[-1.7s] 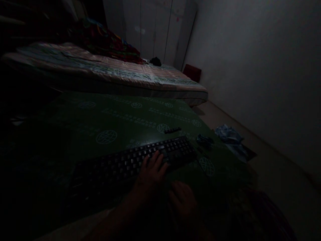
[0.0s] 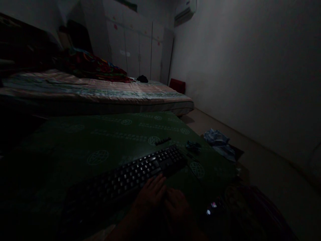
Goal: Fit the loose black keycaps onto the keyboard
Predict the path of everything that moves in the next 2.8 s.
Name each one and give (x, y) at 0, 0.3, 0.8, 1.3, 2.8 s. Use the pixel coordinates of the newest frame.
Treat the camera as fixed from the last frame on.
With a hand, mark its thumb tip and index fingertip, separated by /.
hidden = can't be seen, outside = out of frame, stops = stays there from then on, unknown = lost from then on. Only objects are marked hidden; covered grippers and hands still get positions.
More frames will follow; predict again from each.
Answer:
left hand: (161, 192)/(166, 187) (159, 191)/(164, 186) (155, 189)/(161, 186) (155, 188)/(161, 184) (158, 190)/(161, 187)
right hand: (166, 207)/(160, 197) (165, 204)/(160, 197) (164, 204)/(161, 197) (165, 203)/(161, 199) (169, 212)/(164, 204)

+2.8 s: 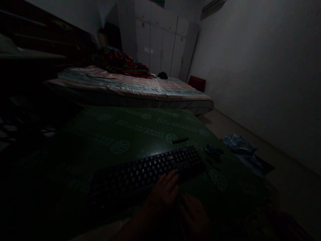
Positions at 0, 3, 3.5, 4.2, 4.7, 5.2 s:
black keycap: (174, 142) (173, 140) (177, 184) (179, 186) (186, 163) (184, 159)
left hand: (174, 191)/(177, 188) (176, 202)/(181, 204) (181, 200)/(184, 201) (180, 207)/(185, 205) (182, 221)/(182, 223) (182, 223)/(181, 223)
right hand: (183, 216)/(179, 206) (174, 140)/(173, 142) (186, 198)/(179, 190) (188, 197)/(182, 187) (187, 175)/(186, 172) (186, 175)/(185, 172)

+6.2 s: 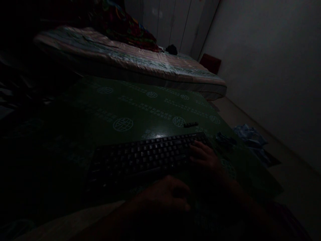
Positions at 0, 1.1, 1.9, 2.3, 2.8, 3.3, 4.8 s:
black keycap: (185, 126) (185, 126) (185, 126) (185, 126) (185, 125) hidden (195, 147)
right hand: (191, 163)/(190, 160) (192, 165)/(188, 159) (193, 165)/(190, 158) (204, 145)/(200, 142) (186, 125)/(185, 125) unknown

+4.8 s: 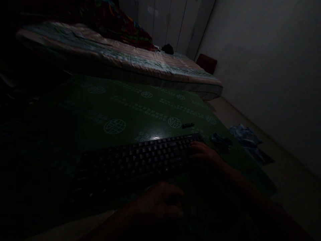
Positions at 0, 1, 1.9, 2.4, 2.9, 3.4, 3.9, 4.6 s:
left hand: (182, 216)/(183, 214) (183, 215)/(181, 215) (185, 215)/(182, 214) (183, 216)/(179, 215) (183, 215)/(177, 213) (183, 215)/(179, 214) (186, 214)/(183, 211) (186, 212)/(186, 200)
right hand: (191, 162)/(190, 159) (192, 168)/(190, 163) (195, 167)/(191, 162) (194, 166)/(190, 162) (197, 166)/(193, 160) (195, 167)/(191, 162) (208, 165)/(204, 158) (241, 186)/(234, 185)

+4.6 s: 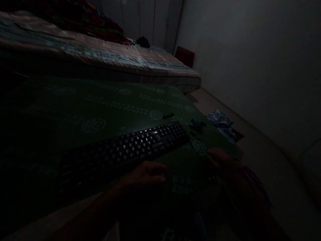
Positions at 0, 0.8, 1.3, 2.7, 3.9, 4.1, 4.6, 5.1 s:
black keycap: (165, 117) (165, 117) (165, 117) (165, 117) (163, 117) (160, 132) (151, 152) (150, 155)
left hand: (165, 181)/(167, 175) (165, 180)/(167, 175) (165, 177)/(166, 172) (159, 179)/(164, 175) (157, 175)/(161, 169) (157, 162)/(160, 160) (152, 159)/(156, 157) (147, 158)/(150, 152)
right hand: (208, 155)/(205, 156) (217, 166)/(209, 159) (215, 158)/(209, 156) (174, 117)/(172, 117) (163, 123)/(162, 122) (162, 140)/(160, 137) (156, 162)/(151, 155) (153, 164)/(151, 152)

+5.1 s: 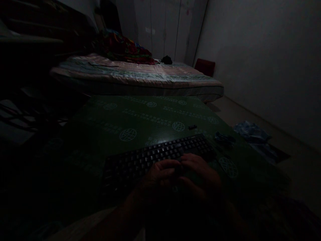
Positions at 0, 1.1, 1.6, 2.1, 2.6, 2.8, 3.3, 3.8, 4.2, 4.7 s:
black keycap: (179, 169) (185, 172) (201, 150) (198, 145) (198, 145) (198, 145) (198, 145) (198, 144) hidden hidden
left hand: (177, 172)/(179, 165) (186, 183)/(186, 175) (189, 192)/(189, 186) stops
right hand: (182, 179)/(180, 166) (188, 185)/(183, 178) (203, 157)/(200, 156) (201, 159)/(199, 157) (200, 158)/(199, 156) (201, 158)/(199, 157) (200, 159)/(200, 157) (200, 159)/(200, 157) (201, 164)/(198, 159) (217, 161)/(213, 154)

